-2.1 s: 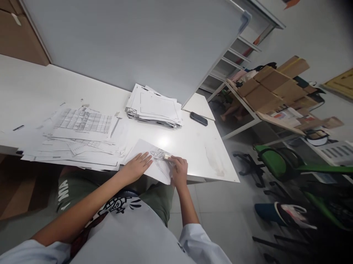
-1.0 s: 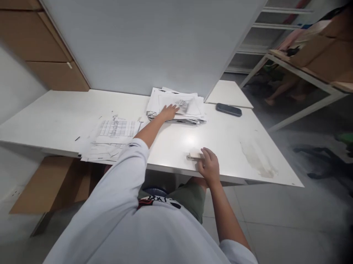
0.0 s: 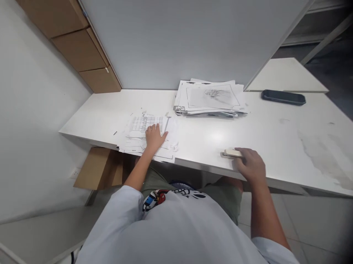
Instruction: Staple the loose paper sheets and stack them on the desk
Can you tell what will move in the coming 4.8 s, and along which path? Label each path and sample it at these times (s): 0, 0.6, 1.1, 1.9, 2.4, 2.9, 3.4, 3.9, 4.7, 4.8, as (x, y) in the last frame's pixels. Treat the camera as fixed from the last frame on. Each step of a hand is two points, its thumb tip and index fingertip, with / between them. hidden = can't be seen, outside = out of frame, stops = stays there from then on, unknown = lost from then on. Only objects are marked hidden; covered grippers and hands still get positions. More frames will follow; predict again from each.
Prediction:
paper set with dense grid table: (146, 125) (171, 132) (187, 146) (200, 149) (198, 149) (205, 154) (203, 150) (190, 40) (221, 92) (221, 92)
left hand: (165, 132)/(158, 125) (151, 135)/(153, 132) (167, 153)/(167, 148) (176, 153)/(172, 140) (177, 154)/(175, 144) (186, 157)/(184, 147) (192, 155)/(194, 150) (194, 74)/(200, 66) (249, 141)/(267, 134) (217, 157)/(232, 156)
right hand: (237, 158)/(233, 150) (224, 159)/(218, 155) (212, 160)/(206, 164) (224, 162)/(222, 166) (224, 161)/(221, 169) (235, 161)/(239, 156) (228, 149)/(225, 151) (236, 158)/(240, 144) (239, 162)/(244, 150) (239, 162)/(245, 150)

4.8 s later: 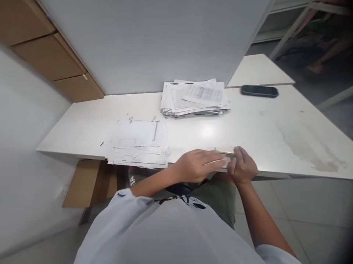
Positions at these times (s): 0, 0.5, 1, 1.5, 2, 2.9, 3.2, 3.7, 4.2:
paper set with bordered certificate: (137, 133) (140, 134) (122, 144) (151, 171) (186, 164) (185, 155) (188, 156) (193, 157) (198, 153)
left hand: (207, 161)/(221, 158) (145, 141)/(143, 135) (118, 160)/(108, 154) (134, 179)/(134, 173) (170, 167)/(175, 159) (182, 163)/(172, 154) (189, 164)/(183, 158) (184, 164)/(183, 165) (186, 160)/(186, 170)
right hand: (229, 160)/(233, 147) (234, 162)/(238, 153) (154, 149)/(157, 136) (170, 167)/(164, 162) (205, 186)/(201, 176) (227, 176)/(219, 169) (228, 171)/(230, 165) (225, 172)/(225, 169) (233, 165)/(238, 156)

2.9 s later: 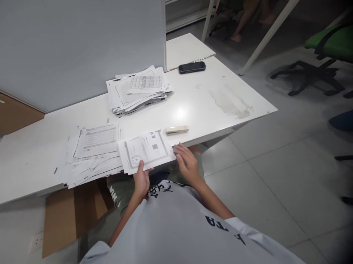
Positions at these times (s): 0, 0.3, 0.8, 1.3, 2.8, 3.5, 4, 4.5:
cream stapler: (177, 130) (177, 130) (177, 130) (177, 130) (170, 130) (176, 132) stops
paper set with bordered certificate: (146, 150) (153, 150) (156, 149) (159, 144) (129, 82) (135, 86) stops
left hand: (143, 160)/(134, 154) (150, 158)/(146, 154) (144, 160)/(147, 161) (146, 155)/(150, 164) (123, 88)/(118, 84) (118, 153)/(108, 147) (117, 154)/(107, 145) (115, 155)/(108, 145)
right hand: (178, 156)/(172, 152) (181, 151)/(183, 144) (178, 153)/(180, 149) (182, 144)/(184, 135) (172, 126)/(169, 126) (179, 106)/(176, 108) (182, 73)/(181, 70) (181, 74)/(182, 66)

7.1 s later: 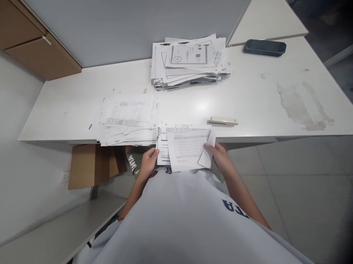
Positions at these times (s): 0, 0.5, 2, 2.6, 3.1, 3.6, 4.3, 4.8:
paper set with printed table form: (186, 147) (173, 133) (179, 125) (185, 133) (180, 147) (185, 134) (197, 127) (194, 124)
left hand: (160, 149)/(161, 154) (134, 133)/(135, 136) (151, 135)/(150, 131) (158, 139)/(156, 134) (156, 147)/(156, 144) (161, 130)/(160, 126) (173, 121)/(175, 117) (173, 120)/(174, 116)
right hand: (204, 144)/(203, 141) (197, 135)/(196, 133) (205, 127)/(207, 123) (210, 134)/(211, 132) (200, 139)/(203, 126) (212, 131)/(206, 127) (217, 125)/(217, 115) (218, 123)/(213, 118)

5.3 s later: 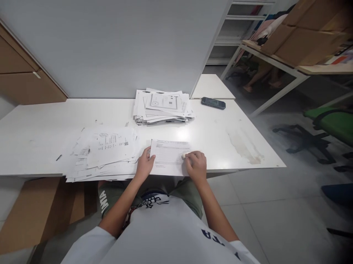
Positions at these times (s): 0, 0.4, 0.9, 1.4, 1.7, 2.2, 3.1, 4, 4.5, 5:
paper set with printed table form: (169, 158) (169, 156) (164, 125) (163, 101) (162, 104) stops
paper set with QR code and oval stamp: (111, 144) (111, 144) (111, 144) (111, 144) (111, 144) (129, 163) (160, 169) (148, 173) (159, 171) (166, 177)
left hand: (155, 155)/(152, 147) (155, 154)/(153, 149) (145, 124)/(143, 119) (152, 105)/(145, 91) (131, 157)/(124, 142) (134, 175)/(143, 168) (116, 158)/(117, 157) (151, 182)/(152, 182) (161, 185)/(174, 185) (152, 181)/(164, 174)
right hand: (189, 157)/(185, 157) (187, 157)/(184, 159) (186, 157)/(183, 154) (187, 157)/(183, 153) (188, 158)/(184, 155) (170, 178)/(168, 176) (175, 180)/(174, 176) (168, 179)/(166, 173) (174, 175)/(170, 174) (180, 176)/(176, 176)

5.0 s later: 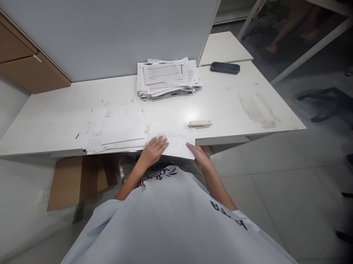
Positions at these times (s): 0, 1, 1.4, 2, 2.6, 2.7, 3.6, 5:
cream stapler: (200, 124) (200, 124) (200, 124) (199, 123) (197, 124) (196, 123) (192, 120) (195, 125)
paper set with QR code and oval stamp: (171, 141) (173, 141) (173, 135) (176, 129) (175, 128) (175, 128) (123, 21) (159, 76)
blank white paper sheet: hidden (125, 125) (125, 125) (125, 125) (125, 125) (125, 125) (125, 125) (151, 141)
left hand: (159, 150)/(170, 144) (151, 153)/(163, 145) (155, 152)/(163, 141) (163, 146)/(169, 138) (162, 145)/(169, 136) (162, 145)/(170, 135) (133, 71)/(135, 61) (165, 167)/(175, 159)
right hand: (185, 144)/(182, 146) (189, 142)/(188, 144) (194, 132)/(192, 137) (197, 135)/(197, 126) (199, 128)/(192, 125) (199, 129)/(192, 126) (191, 124)/(190, 116) (168, 149)/(168, 149)

